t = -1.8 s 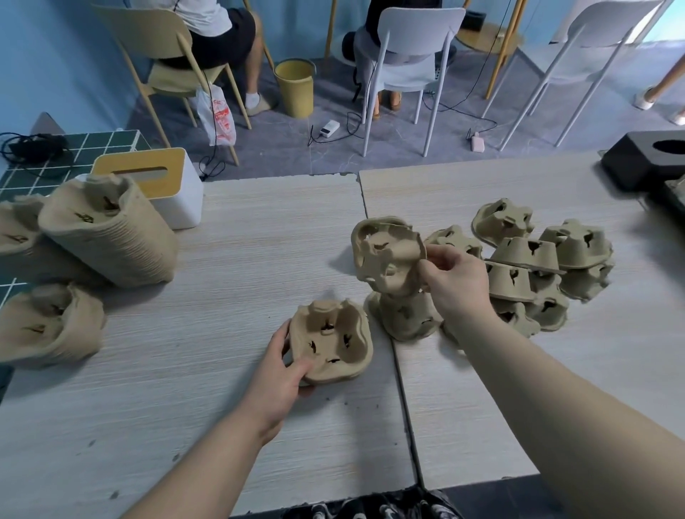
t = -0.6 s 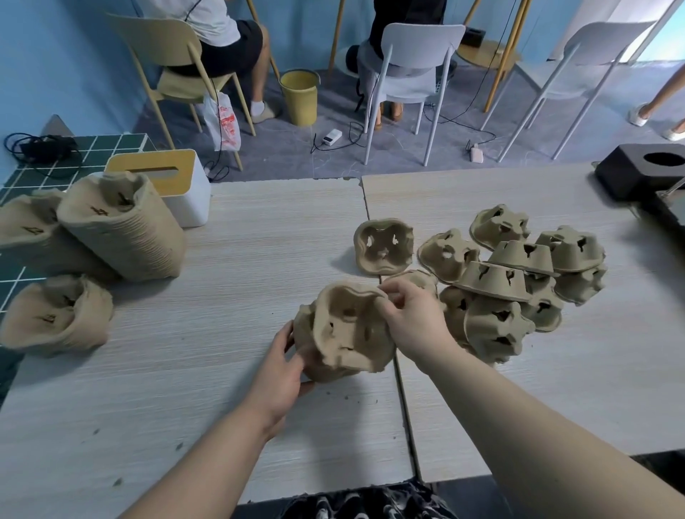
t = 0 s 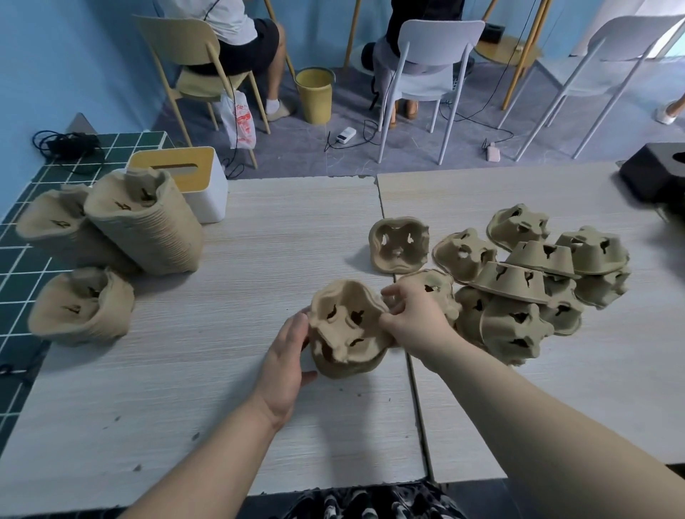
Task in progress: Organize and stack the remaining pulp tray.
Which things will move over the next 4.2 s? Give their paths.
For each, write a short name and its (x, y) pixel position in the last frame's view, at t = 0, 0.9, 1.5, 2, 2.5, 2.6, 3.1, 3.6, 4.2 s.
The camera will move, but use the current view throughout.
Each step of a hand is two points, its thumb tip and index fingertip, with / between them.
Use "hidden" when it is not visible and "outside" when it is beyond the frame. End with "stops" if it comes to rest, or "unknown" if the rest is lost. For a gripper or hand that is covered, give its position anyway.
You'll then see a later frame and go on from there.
stack of brown pulp trays: (342, 362) (346, 363) (348, 338) (358, 325) (361, 324) (361, 335) (346, 339) (355, 349) (360, 332)
brown pulp cup tray: (430, 292) (430, 292) (430, 292) (428, 289) (428, 247) (401, 273) (386, 306) (378, 301) (374, 311)
left hand: (306, 305)/(324, 305) (319, 317)/(333, 308) (329, 330)/(321, 301) (338, 332)/(329, 293) (342, 319)/(339, 289) (342, 315)/(344, 292) (336, 316)/(337, 292) (335, 315)/(338, 294) (343, 321)/(335, 293)
right hand: (382, 318)/(380, 295) (370, 312)/(384, 334) (380, 321)/(389, 318) (422, 307)/(430, 288) (418, 278)/(426, 267) (399, 308)/(403, 295) (432, 278)/(422, 291) (394, 298)/(393, 269) (385, 321)/(392, 289)

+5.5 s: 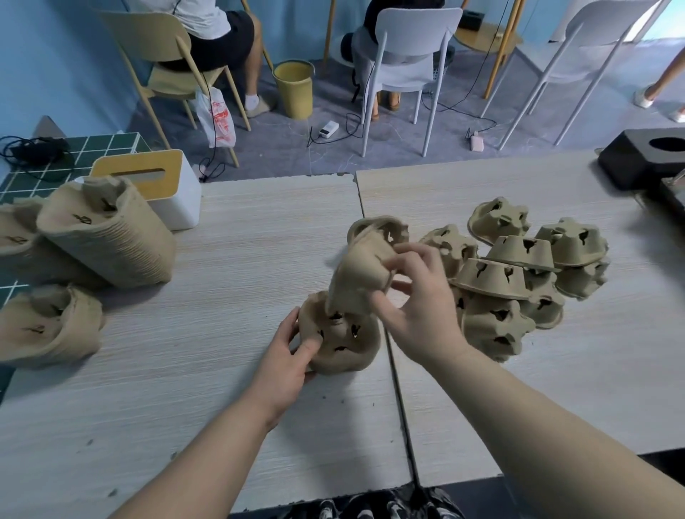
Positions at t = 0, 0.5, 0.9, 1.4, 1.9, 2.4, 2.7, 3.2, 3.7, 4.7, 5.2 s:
stack of brown pulp trays: (339, 338) (341, 353) (331, 348) (336, 357) (338, 350) (336, 339) (338, 329) (342, 307) (343, 305) (345, 322) (343, 308)
brown pulp cup tray: (361, 273) (333, 317) (332, 319) (337, 324) (332, 329) (333, 330) (336, 322) hidden hidden hidden hidden
brown pulp cup tray: (380, 229) (380, 229) (380, 229) (380, 229) (380, 229) (380, 229) (380, 229) (374, 225) (380, 223) (351, 282) (343, 285)
left hand: (320, 332)/(309, 300) (316, 328)/(311, 305) (317, 311)/(315, 301) (312, 320)/(310, 301) (312, 319)/(312, 302) (315, 322)/(316, 300) (329, 339)/(307, 295) (324, 318)/(310, 283) (323, 320)/(317, 283) (300, 288)/(320, 282) (329, 311)/(317, 282)
right hand: (370, 290)/(380, 270) (360, 287)/(373, 254) (319, 303)/(327, 262) (349, 337)/(365, 296) (365, 298)/(362, 272) (368, 325)/(367, 297) (366, 321)/(364, 293) (385, 232)/(388, 206) (396, 246)/(405, 245) (367, 266)/(342, 250) (359, 303)/(371, 266)

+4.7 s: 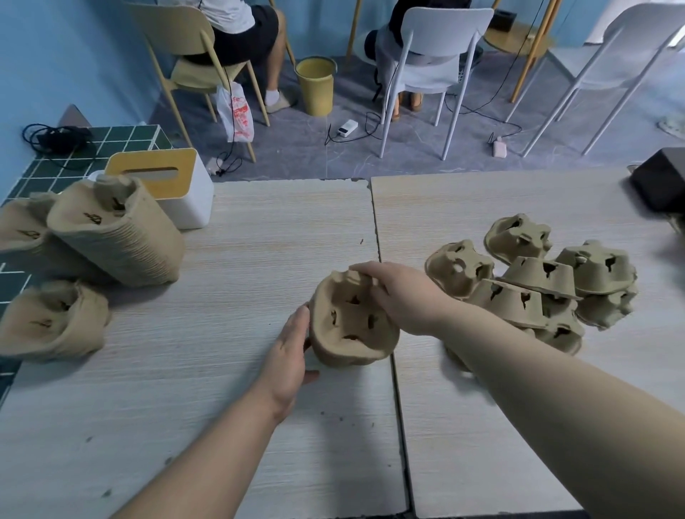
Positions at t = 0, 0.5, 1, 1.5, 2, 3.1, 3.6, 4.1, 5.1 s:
stack of brown pulp trays: (348, 342) (348, 326) (341, 330) (145, 338) outside outside hidden hidden hidden
brown pulp cup tray: (507, 303) (507, 303) (507, 303) (507, 303) (507, 303) (507, 303) (507, 303) (507, 303) (457, 290)
brown pulp cup tray: (504, 352) (504, 352) (504, 352) (504, 352) (504, 352) (504, 352) (504, 352) (511, 347) (506, 338)
left hand: (304, 304)/(325, 296) (332, 327)/(322, 295) (327, 349)/(312, 310) (169, 384)/(121, 308) outside (95, 339)/(61, 253) (460, 382)/(448, 299) (512, 372)/(507, 306) (459, 312)/(457, 317)
right hand: (375, 282)/(351, 263) (364, 322)/(379, 282) (364, 337)/(363, 298) (171, 386)/(168, 303) outside (171, 338)/(184, 273) (489, 362)/(503, 309) (515, 373)/(528, 311) (524, 346)/(518, 303)

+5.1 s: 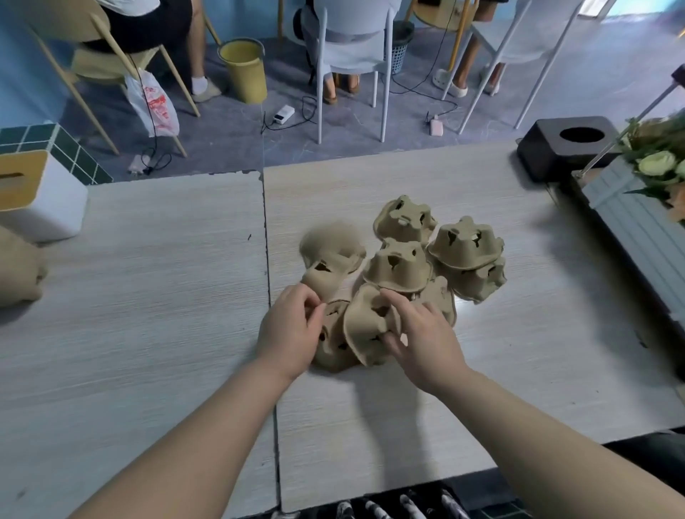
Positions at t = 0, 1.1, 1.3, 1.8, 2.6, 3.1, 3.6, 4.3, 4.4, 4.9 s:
brown pulp cup tray: (324, 280) (328, 317) (314, 317) (297, 320) (299, 324) (308, 335) (318, 323) (305, 334) (312, 337) (324, 344)
brown pulp cup tray: (371, 323) (436, 306) (413, 283) (344, 314) (356, 327) (317, 313) hidden hidden hidden hidden
brown pulp cup tray: (333, 338) (333, 338) (333, 338) (333, 338) (333, 338) (333, 338) (357, 394) (385, 319) (387, 326) (409, 346)
left hand: (321, 303)/(317, 308) (312, 341)/(307, 344) (301, 345)/(298, 352) (288, 347)/(266, 347) (279, 311)/(275, 309) (273, 309)/(289, 317) (296, 324)/(281, 306) (283, 345)/(271, 324) (289, 344)/(275, 323) (302, 354)/(288, 330)
right hand: (386, 330)/(379, 288) (463, 294)/(461, 283) (422, 307)/(438, 255) (360, 314)/(371, 292) (354, 302)/(360, 292) (343, 310)/(345, 283) (350, 392)/(351, 323) (399, 339)/(407, 327) (403, 349)/(407, 335) (436, 335)/(438, 365)

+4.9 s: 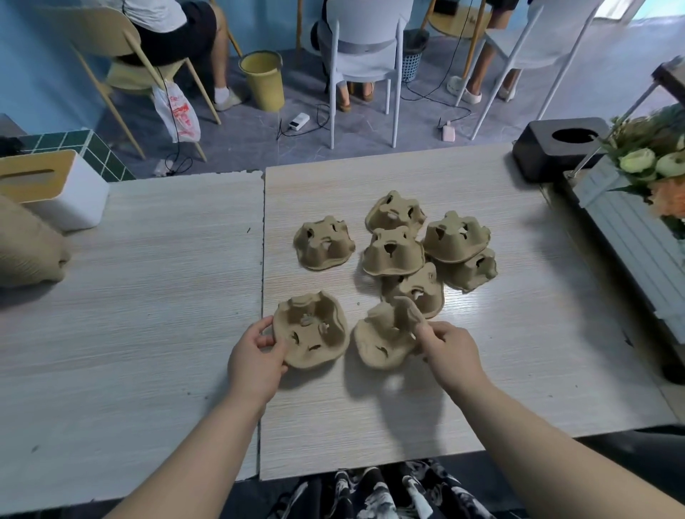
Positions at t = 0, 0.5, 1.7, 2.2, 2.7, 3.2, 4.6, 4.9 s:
brown pulp cup tray: (310, 330) (327, 337) (329, 308) (333, 297) (331, 301) (322, 310) (347, 299) (342, 299)
brown pulp cup tray: (389, 333) (376, 308) hidden hidden hidden hidden hidden hidden
brown pulp cup tray: (393, 253) (393, 253) (386, 255) (391, 257) (382, 254) (371, 261) hidden hidden
brown pulp cup tray: (415, 290) (415, 290) (415, 290) (415, 290) (415, 290) (415, 290) (406, 307) (410, 294)
left hand: (287, 336)/(276, 314) (307, 337)/(300, 318) (305, 317)/(293, 293) (309, 306)/(297, 281) (308, 311)/(296, 286) (298, 322)/(288, 296) (323, 310)/(314, 285) (319, 308)/(309, 285)
right hand: (411, 322)/(412, 350) (405, 307)/(407, 302) (393, 281)/(392, 246) (414, 234)/(419, 249) (392, 249)/(399, 219) (389, 254)/(385, 229) (400, 321)/(405, 282) (413, 293)/(419, 275)

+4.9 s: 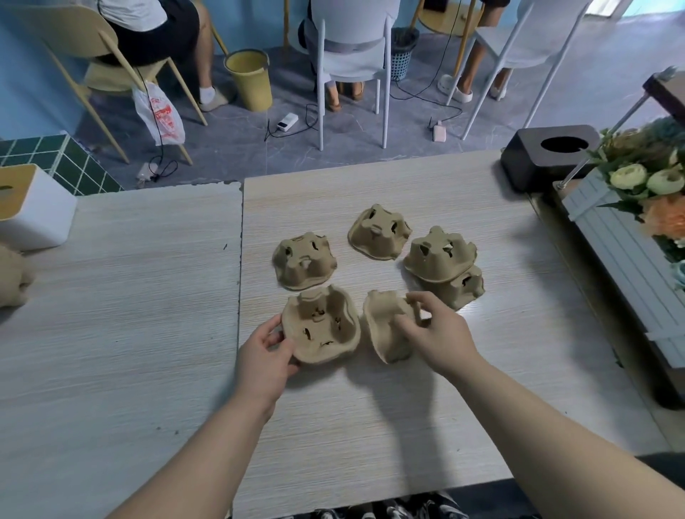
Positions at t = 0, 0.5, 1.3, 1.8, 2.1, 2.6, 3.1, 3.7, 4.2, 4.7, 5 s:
brown pulp cup tray: (321, 324) (342, 327) (361, 337) (369, 322) (374, 310) (382, 305) (386, 307) (408, 298) (411, 315) (419, 316) (419, 319)
brown pulp cup tray: (390, 324) (411, 325) (377, 322) hidden hidden hidden hidden hidden hidden hidden hidden
brown pulp cup tray: (440, 255) (440, 255) (440, 255) (440, 255) (438, 255) (446, 243) (486, 255) (483, 248) (434, 277) (427, 285) (416, 289)
left hand: (297, 335)/(286, 309) (317, 337)/(308, 309) (318, 317)/(339, 313) (351, 333)/(335, 305) (356, 322)/(339, 296) (365, 314)/(346, 291) (373, 319)/(351, 298) (394, 313)/(372, 289) (386, 293)/(382, 291) (404, 310)/(378, 288) (404, 311)/(390, 290)
right hand: (395, 318)/(401, 297) (424, 303)/(428, 308) (394, 306)/(391, 309) (414, 314)/(426, 291) (432, 290)/(445, 231) (442, 260)/(459, 227) (495, 251)/(511, 240) (505, 246)/(508, 237) (469, 285)/(479, 286) (463, 278)/(466, 282) (458, 293)/(464, 310)

